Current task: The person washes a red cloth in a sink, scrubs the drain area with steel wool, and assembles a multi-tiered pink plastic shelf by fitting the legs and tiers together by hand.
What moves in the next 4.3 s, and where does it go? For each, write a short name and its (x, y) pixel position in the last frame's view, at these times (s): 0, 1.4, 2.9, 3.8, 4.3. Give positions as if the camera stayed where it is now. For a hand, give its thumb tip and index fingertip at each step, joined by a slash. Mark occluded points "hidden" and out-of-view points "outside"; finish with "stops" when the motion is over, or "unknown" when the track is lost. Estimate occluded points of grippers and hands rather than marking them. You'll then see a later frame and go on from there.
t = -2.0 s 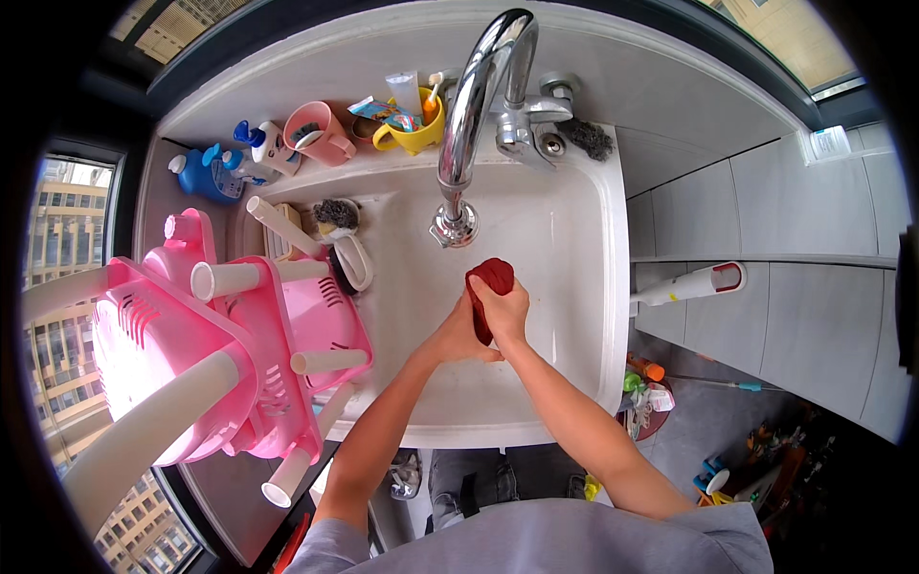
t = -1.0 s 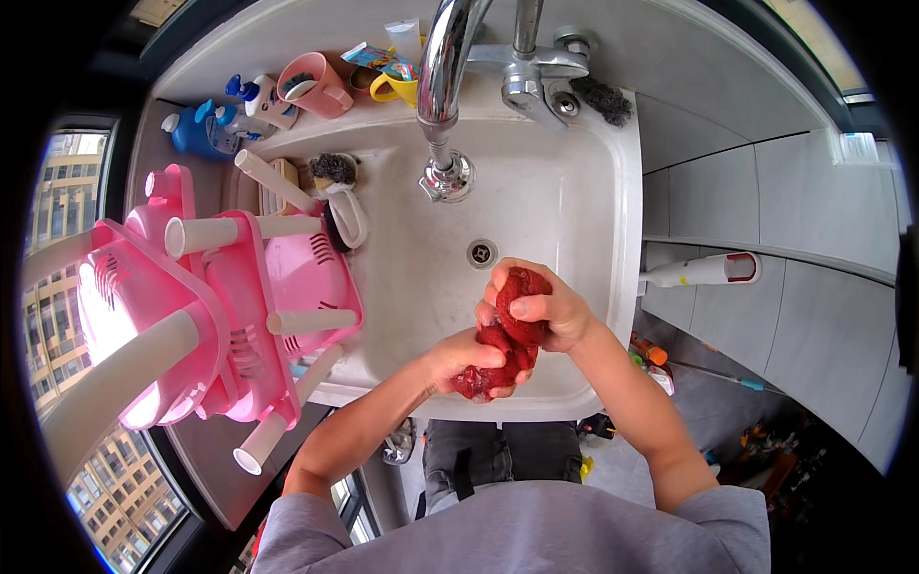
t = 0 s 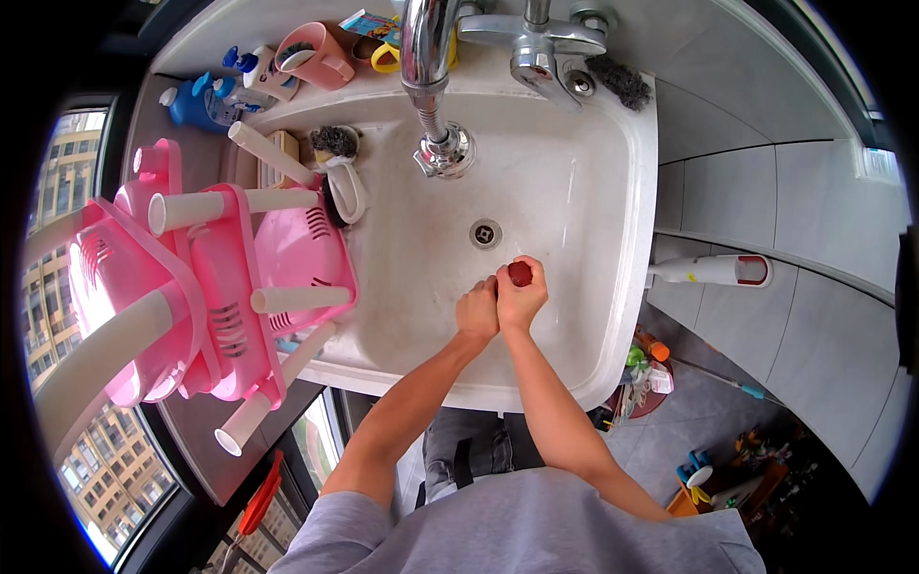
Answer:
red cloth: (518, 276) (403, 355) (407, 347) (465, 314) (407, 323)
left hand: (499, 296)/(493, 288) (416, 353)/(391, 342) (419, 352)/(391, 340) (458, 338)/(440, 304) (383, 384)/(354, 362)
right hand: (505, 267)/(515, 262) (593, 101)/(576, 102) (497, 138)/(489, 125) (504, 325)/(494, 296) (476, 308)/(461, 278)

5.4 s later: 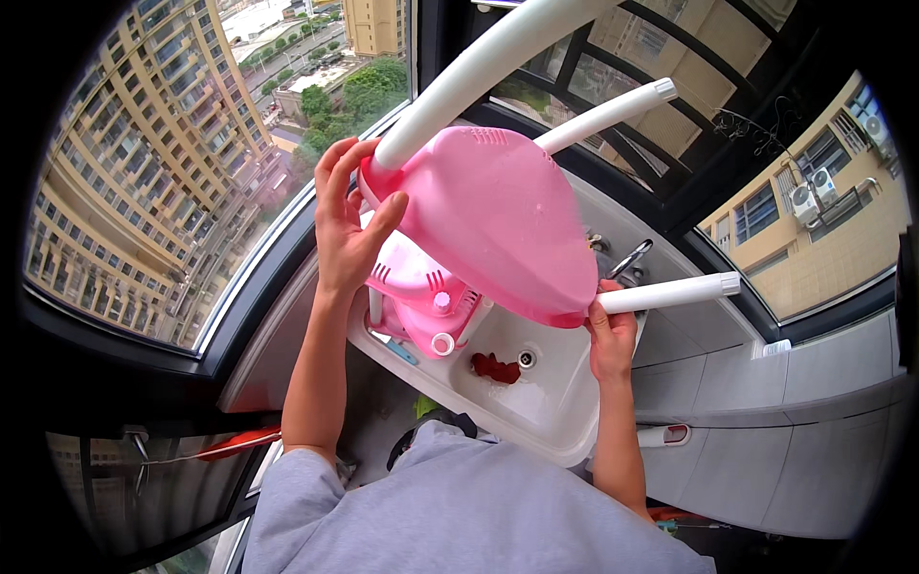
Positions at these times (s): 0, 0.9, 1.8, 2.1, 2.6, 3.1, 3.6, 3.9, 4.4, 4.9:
pink shelf tier with three white legs: (488, 222) (565, 359) (561, 364) (564, 362) (557, 369) (562, 363) (551, 358) (553, 358) (550, 356) (540, 361)
pink shelf tier without legs: (409, 273) (409, 273) (409, 273) (409, 273) (409, 273) (409, 273) (406, 234) (408, 224) (441, 197) (542, 286)
left hand: (408, 196)/(377, 146) (523, 353)/(493, 291) (506, 332)/(495, 311) (507, 336)/(498, 315) (512, 344)/(508, 301) (335, 256)/(324, 271) (326, 231)/(345, 229) (312, 220)/(331, 206) (303, 203)/(328, 177) (518, 338)/(511, 296)
right hand: (595, 304)/(600, 285) (630, 393)/(631, 378) (611, 393)/(626, 376) (612, 397)/(628, 383) (608, 408)/(622, 394) (603, 411)/(615, 398) (581, 415)/(587, 407) (577, 416)/(582, 408) (575, 414)/(579, 406) (570, 412)/(572, 407)

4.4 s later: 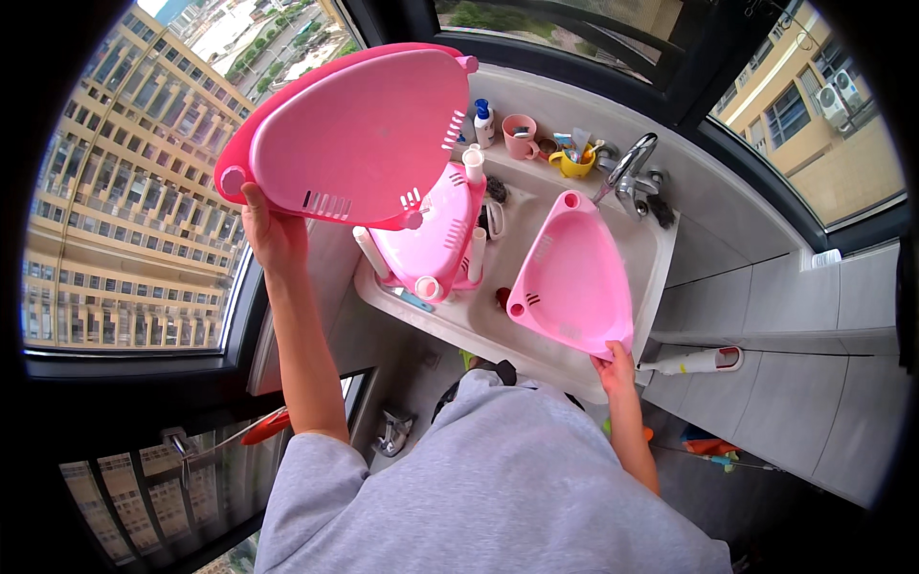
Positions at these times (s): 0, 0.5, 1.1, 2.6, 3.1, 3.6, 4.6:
pink shelf tier with three white legs: (573, 280) (582, 285) (589, 281) (594, 284) (611, 289) (670, 306) (606, 283)
pink shelf tier without legs: (356, 139) (512, 203) (530, 209) (529, 280) (510, 273) (513, 276) (532, 266)
left hand: (240, 192)/(263, 159) (478, 268)/(456, 221) (520, 267)/(497, 227) (536, 312)/(530, 287) (514, 293)/(503, 272) (514, 294)/(506, 273) (525, 294)/(521, 271)
right hand: (608, 343)/(613, 333) (602, 340)/(606, 334) (617, 335)/(615, 335) (623, 333)/(618, 333) (641, 348)/(631, 349) (670, 375)/(654, 378) (613, 345)/(615, 346)

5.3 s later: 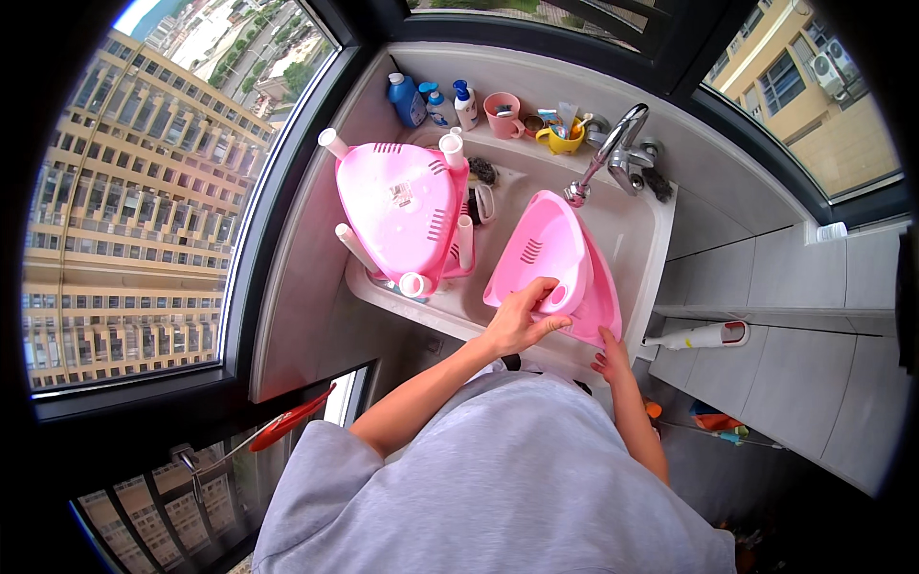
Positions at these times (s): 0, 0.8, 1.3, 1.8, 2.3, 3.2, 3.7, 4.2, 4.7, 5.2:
pink shelf tier without legs: (543, 258) (548, 270) (559, 284) (558, 283) (571, 288) (673, 237) (647, 242) (633, 253) (620, 276) (615, 286)
pink shelf tier with white tubes on both sides: (401, 205) (401, 205) (402, 202) (391, 174) (391, 143) (405, 124) (400, 133) (429, 150) (433, 139) (444, 137)
left hand: (572, 324)/(560, 285) (474, 299)/(431, 287) (439, 272)/(384, 261) (404, 240)/(370, 226) (387, 213)/(352, 189) (388, 209)/(350, 141) (383, 233)/(397, 168) (397, 253)/(428, 199) (414, 239)/(447, 201) (427, 236)/(461, 194)
right hand: (601, 326)/(607, 333) (618, 308)/(601, 297) (628, 328)/(611, 313) (624, 330)/(606, 316) (641, 341)/(620, 321) (665, 303)/(701, 270) (632, 303)/(666, 273) (630, 311)/(659, 280) (620, 292)/(638, 280) (578, 270)/(592, 241)

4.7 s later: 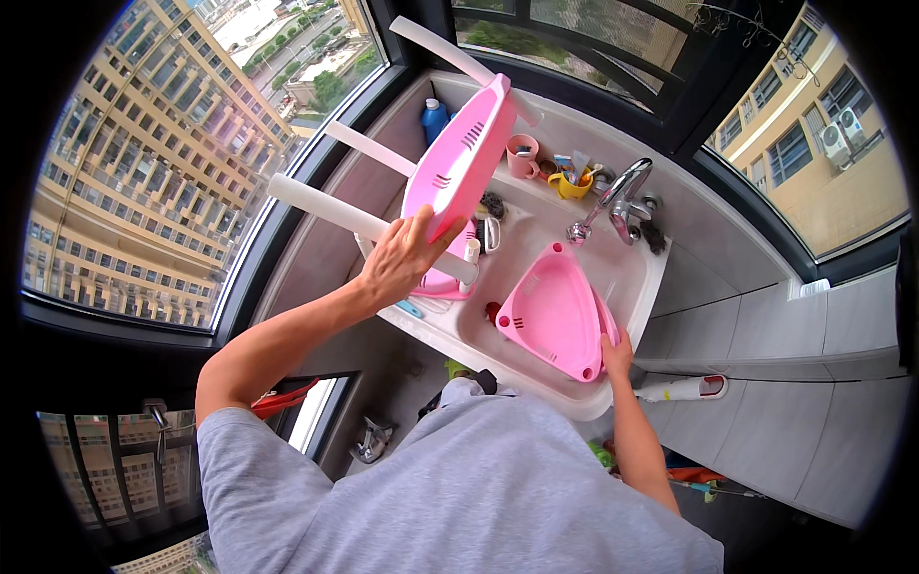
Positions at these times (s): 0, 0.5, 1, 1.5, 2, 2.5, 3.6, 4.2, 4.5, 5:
pink shelf tier with white tubes on both sides: (462, 161) (474, 160) (481, 155) (502, 154) (497, 166) (531, 178) (509, 141) (514, 193) (533, 188) (659, 208)
left hand: (427, 248)/(464, 218) (440, 246)/(477, 213) (485, 236)/(511, 210) (448, 250)/(450, 236) (428, 199)/(425, 203) (463, 236)/(456, 228) (433, 191)/(412, 154) (448, 202)/(433, 173) (468, 217)/(433, 168) (442, 251)/(428, 220)
right hand: (604, 335)/(623, 326) (568, 306)/(584, 281) (483, 258)/(495, 230) (560, 226)/(563, 234) (575, 242)/(575, 244) (625, 265)/(614, 234) (547, 263)/(591, 206) (567, 243)/(568, 227) (586, 248)/(580, 232) (683, 277)/(681, 261)

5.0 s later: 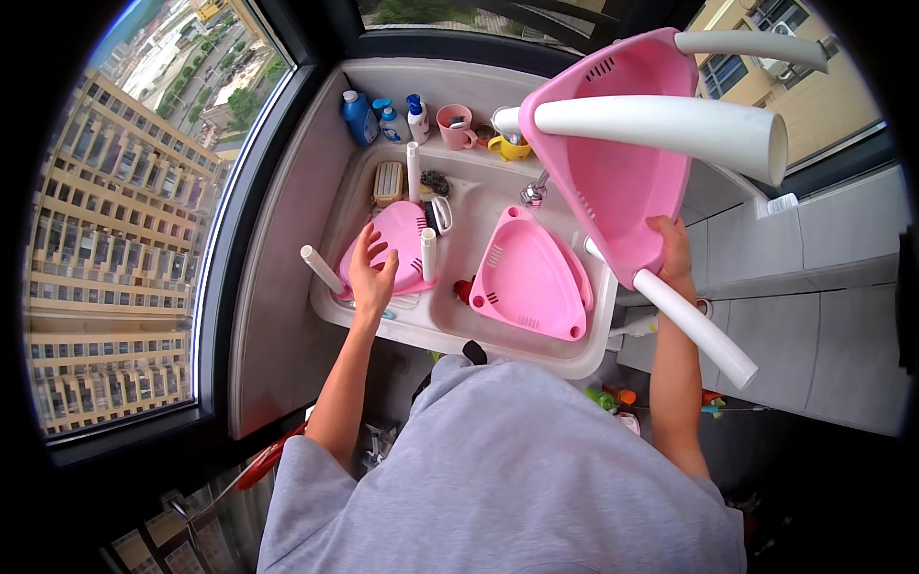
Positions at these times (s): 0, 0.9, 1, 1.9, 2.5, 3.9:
pink shelf tier without legs: (579, 273) (589, 268) (587, 266) (636, 252) (727, 241) (772, 281)
pink shelf tier with white tubes on both sides: (615, 155) (687, 289) (685, 289) (701, 285) (665, 296) (614, 270)
left hand: (397, 250)/(374, 221) (583, 307)/(578, 282) (582, 308)/(576, 283) (613, 264)/(600, 245) (631, 375)/(675, 318) (559, 371)/(636, 318)
right hand: (653, 220)/(647, 203) (682, 339)/(680, 331) (680, 338)/(678, 331) (705, 339)/(698, 329) (662, 340)/(663, 327) (608, 311)/(616, 290)

